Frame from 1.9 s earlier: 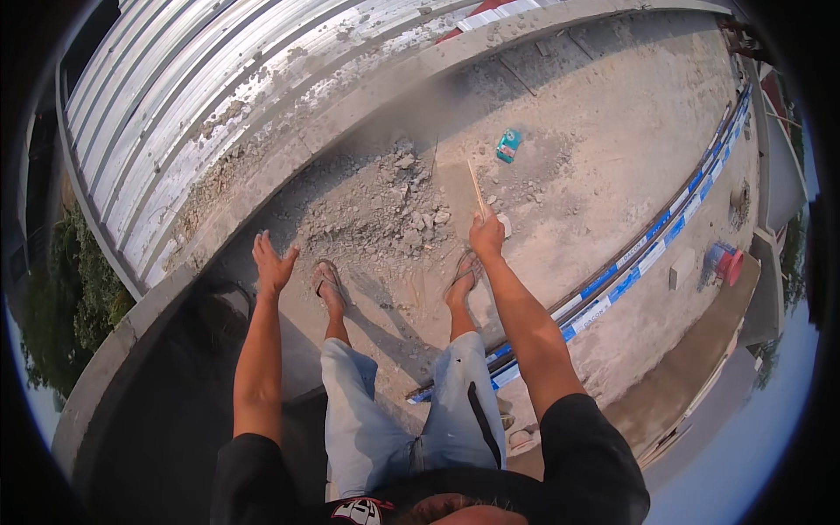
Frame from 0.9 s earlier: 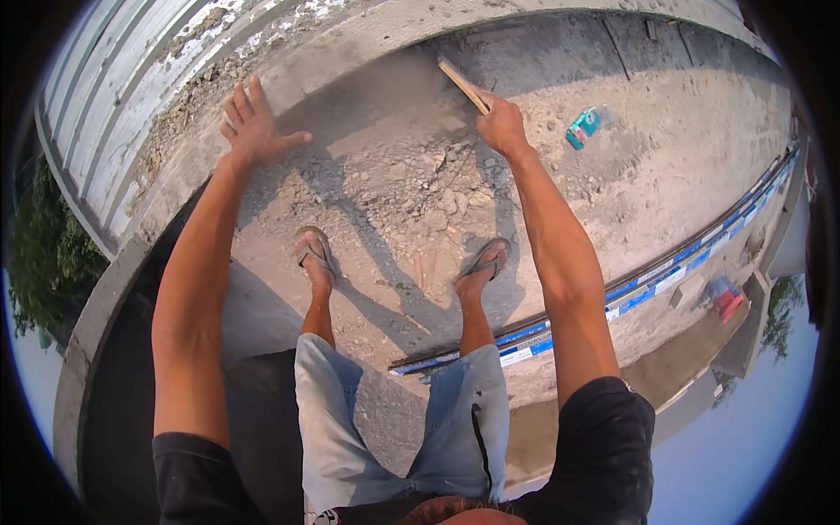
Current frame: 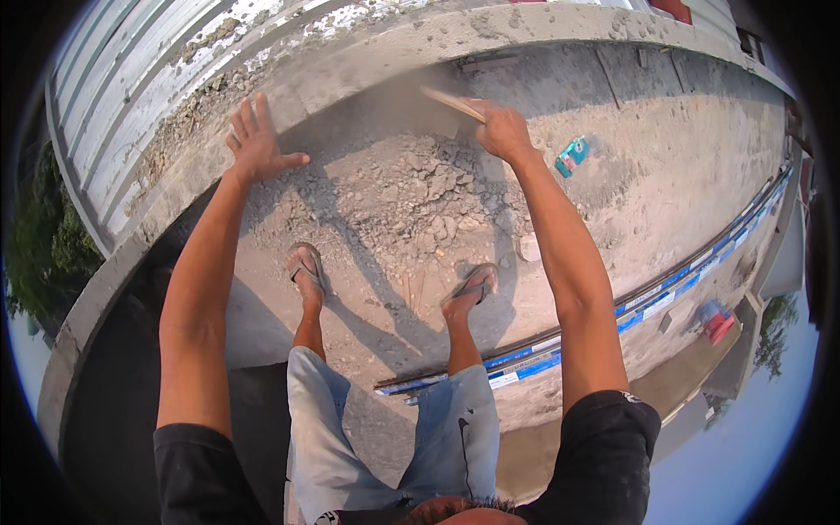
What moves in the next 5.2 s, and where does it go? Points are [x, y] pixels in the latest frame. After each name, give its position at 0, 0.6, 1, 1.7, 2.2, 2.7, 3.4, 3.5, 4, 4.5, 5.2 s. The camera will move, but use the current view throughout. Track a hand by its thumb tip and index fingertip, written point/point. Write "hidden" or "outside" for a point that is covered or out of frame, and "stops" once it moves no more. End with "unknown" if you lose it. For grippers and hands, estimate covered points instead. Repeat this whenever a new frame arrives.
beige rectangular tile: [455, 105] [420, 118] [434, 166] [514, 98] [491, 97] [446, 101] [452, 182] [455, 196] [465, 144] [508, 214] [559, 234]
pile of concrete rubble: [423, 194] [423, 194] [423, 213] [429, 204] [429, 204] [429, 204] [425, 225] [426, 229] [441, 228] stops
right hand: [484, 126]/[467, 103] [450, 136]/[430, 118] [461, 185]/[438, 162] [533, 122]/[528, 95] [507, 125]/[500, 100] [473, 116]/[455, 95] [475, 200]/[455, 179] [480, 214]/[460, 191] [496, 165]/[477, 143] [532, 227]/[516, 210] [577, 253]/[565, 235]

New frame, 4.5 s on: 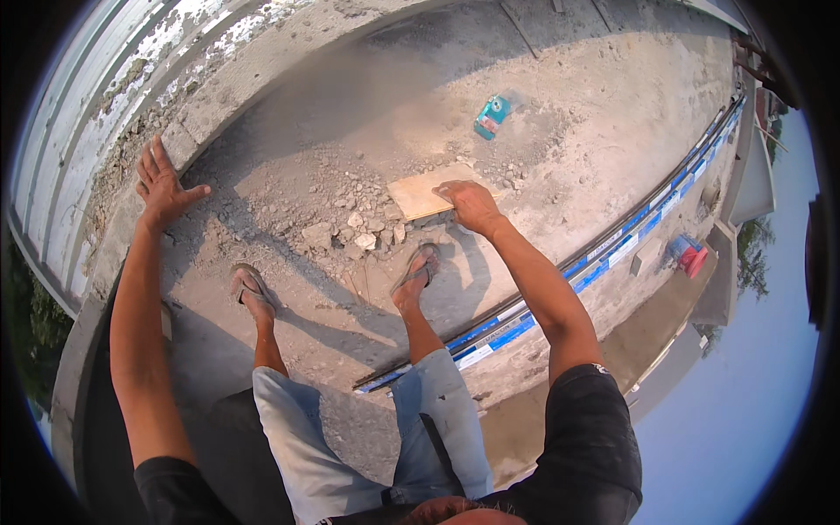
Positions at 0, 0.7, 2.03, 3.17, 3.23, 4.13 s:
beige rectangular tile: [430, 192] [496, 200] [366, 194] [432, 140] [430, 139] [554, 129]
left hand: [201, 187]/[157, 136] [182, 177]/[150, 138] [349, 230]/[346, 181] [348, 333]/[326, 307] [323, 349]/[302, 327] [296, 409]/[281, 400]
right hand: [459, 200]/[438, 186] [518, 216]/[502, 200] [390, 197]/[374, 185] [452, 162]/[438, 144] [446, 159]/[431, 144] [558, 158]/[560, 137]

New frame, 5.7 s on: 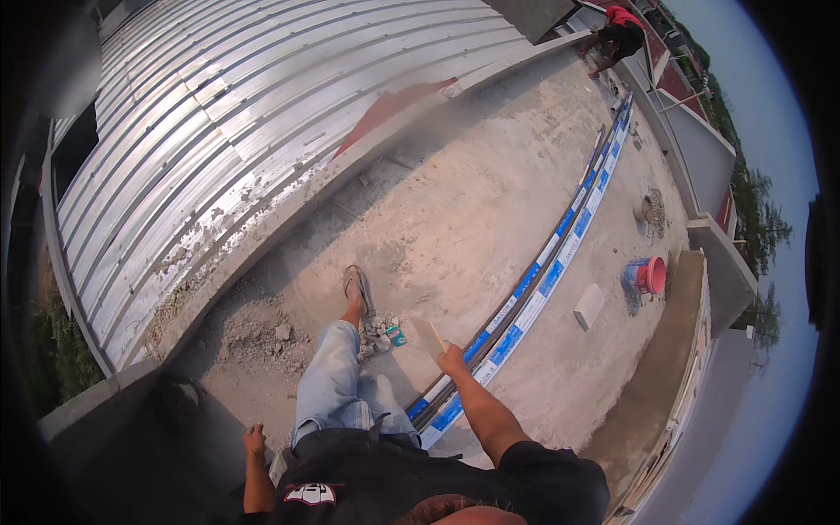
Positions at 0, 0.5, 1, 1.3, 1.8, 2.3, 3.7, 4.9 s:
beige rectangular tile: [430, 340] [454, 245] [452, 173] [435, 161] [398, 179] [392, 185] [379, 231] [390, 195]
left hand: [261, 426]/[262, 426] [315, 304]/[312, 305] [377, 277]/[369, 287] [447, 268]/[433, 280] [471, 267]/[458, 274] [470, 268]/[458, 278] [469, 273]/[456, 282] [463, 270]/[455, 283]
right hand: [443, 354]/[439, 343] [469, 263]/[464, 250] [464, 175]/[456, 171] [448, 164]/[440, 160] [414, 181]/[404, 175] [406, 185]/[396, 179] [395, 228]/[382, 224] [394, 187]/[390, 189]

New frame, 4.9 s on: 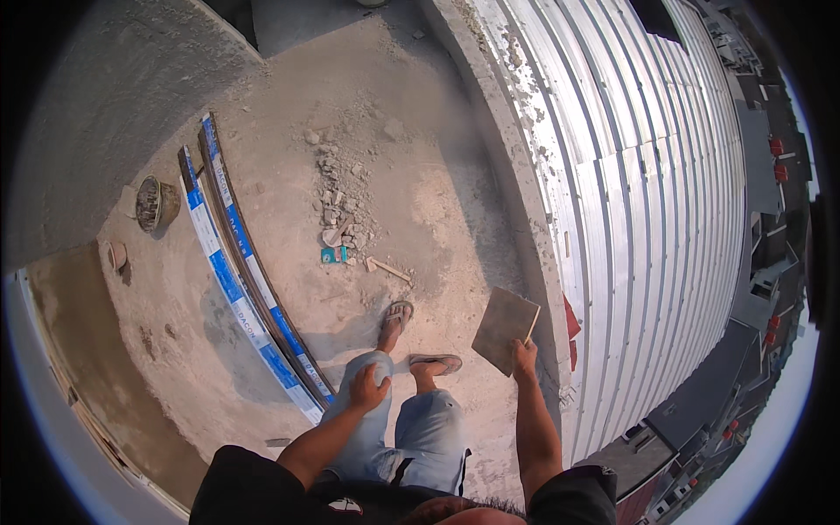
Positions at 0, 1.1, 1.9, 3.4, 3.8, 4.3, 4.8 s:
beige rectangular tile: [505, 331] [480, 185] [457, 150] [378, 165] [348, 213] [339, 136] [330, 124]
pile of concrete rubble: [341, 197] [341, 197] [341, 197] [341, 197] [341, 239] [321, 242] [321, 242]
left hand: [389, 380]/[375, 364] [392, 289]/[381, 287] [348, 237]/[332, 234] [388, 323]/[370, 328] [390, 330]/[374, 335] [389, 338]/[374, 342] [391, 354]/[377, 359]
right hand: [514, 339]/[511, 333] [494, 192]/[490, 190] [461, 145]/[461, 149] [369, 163]/[369, 162] [340, 216]/[342, 211] [343, 134]/[344, 129] [349, 125]/[351, 119]

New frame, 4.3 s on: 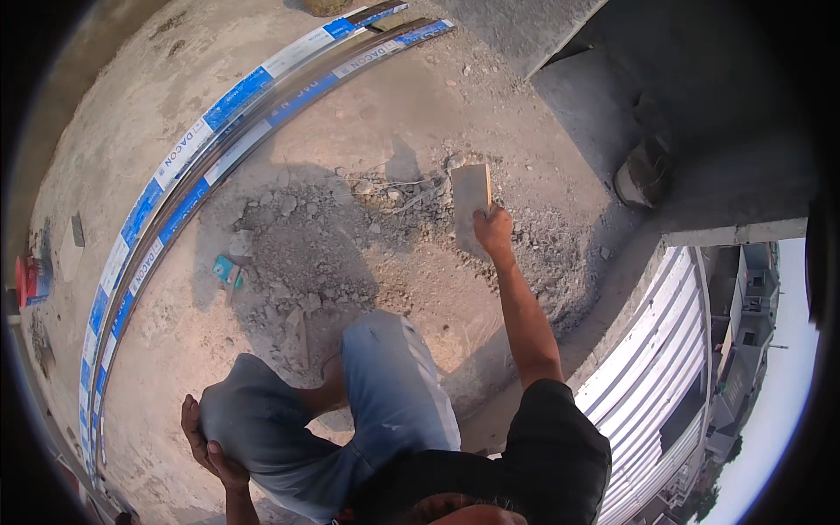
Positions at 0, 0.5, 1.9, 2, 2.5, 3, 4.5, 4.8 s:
beige rectangular tile: [471, 206] [476, 184] [366, 159] [330, 162] [505, 267] [422, 241] [505, 201] [445, 199]
pile of concrete rubble: [315, 249] [315, 249] [297, 247] [294, 248] [303, 255] stops
left hand: [210, 444]/[193, 404] [192, 451]/[176, 410] [196, 465]/[183, 421] [200, 460]/[187, 413] [201, 450]/[183, 402] [213, 423]/[201, 373] [201, 449]/[185, 408] [212, 432]/[201, 387]
right hand: [478, 212]/[482, 209] [483, 211]/[490, 210] [363, 177]/[375, 174] [334, 185]/[342, 182] [500, 280]/[503, 276] [423, 259]/[427, 250] [506, 213]/[514, 212] [437, 214]/[448, 213]

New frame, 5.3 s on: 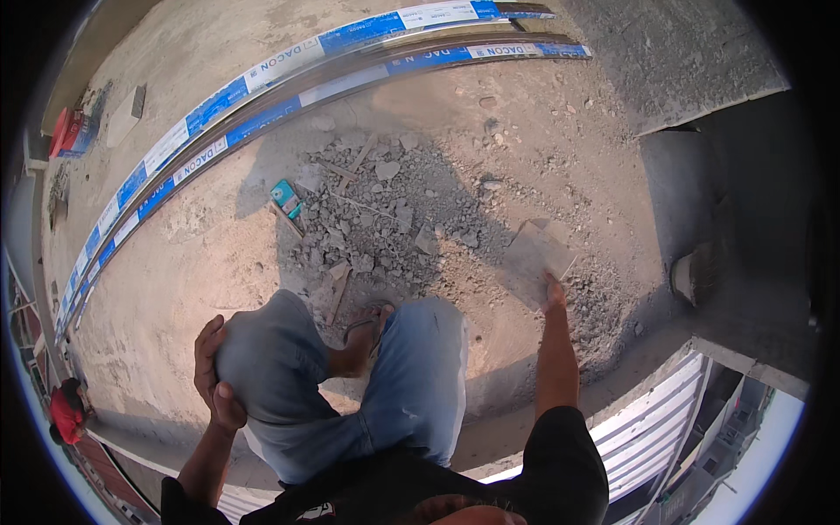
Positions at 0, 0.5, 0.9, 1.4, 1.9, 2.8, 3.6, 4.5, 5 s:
beige rectangular tile: [534, 264] [459, 191] [514, 250] [473, 267] [402, 194] [444, 163] [393, 262] [419, 275] [323, 248]
pile of concrete rubble: [374, 217] [373, 210] [347, 227] [347, 227] [341, 226] [350, 224] [322, 244] [260, 264] [236, 253]
left hand: [225, 388]/[223, 328] [248, 394]/[248, 327] [236, 394]/[231, 331] [219, 409]/[212, 346] [233, 418]/[223, 351] [235, 416]/[227, 345] [236, 417]/[226, 357] [225, 420]/[219, 364] [231, 416]/[225, 364]
right hand: [547, 269]/[546, 265] [451, 186]/[453, 184] [526, 261]/[527, 256] [478, 260]/[469, 257] [400, 186]/[400, 185] [444, 158]/[454, 161] [416, 259]/[409, 254] [435, 272]/[434, 262] [340, 241]/[341, 233]

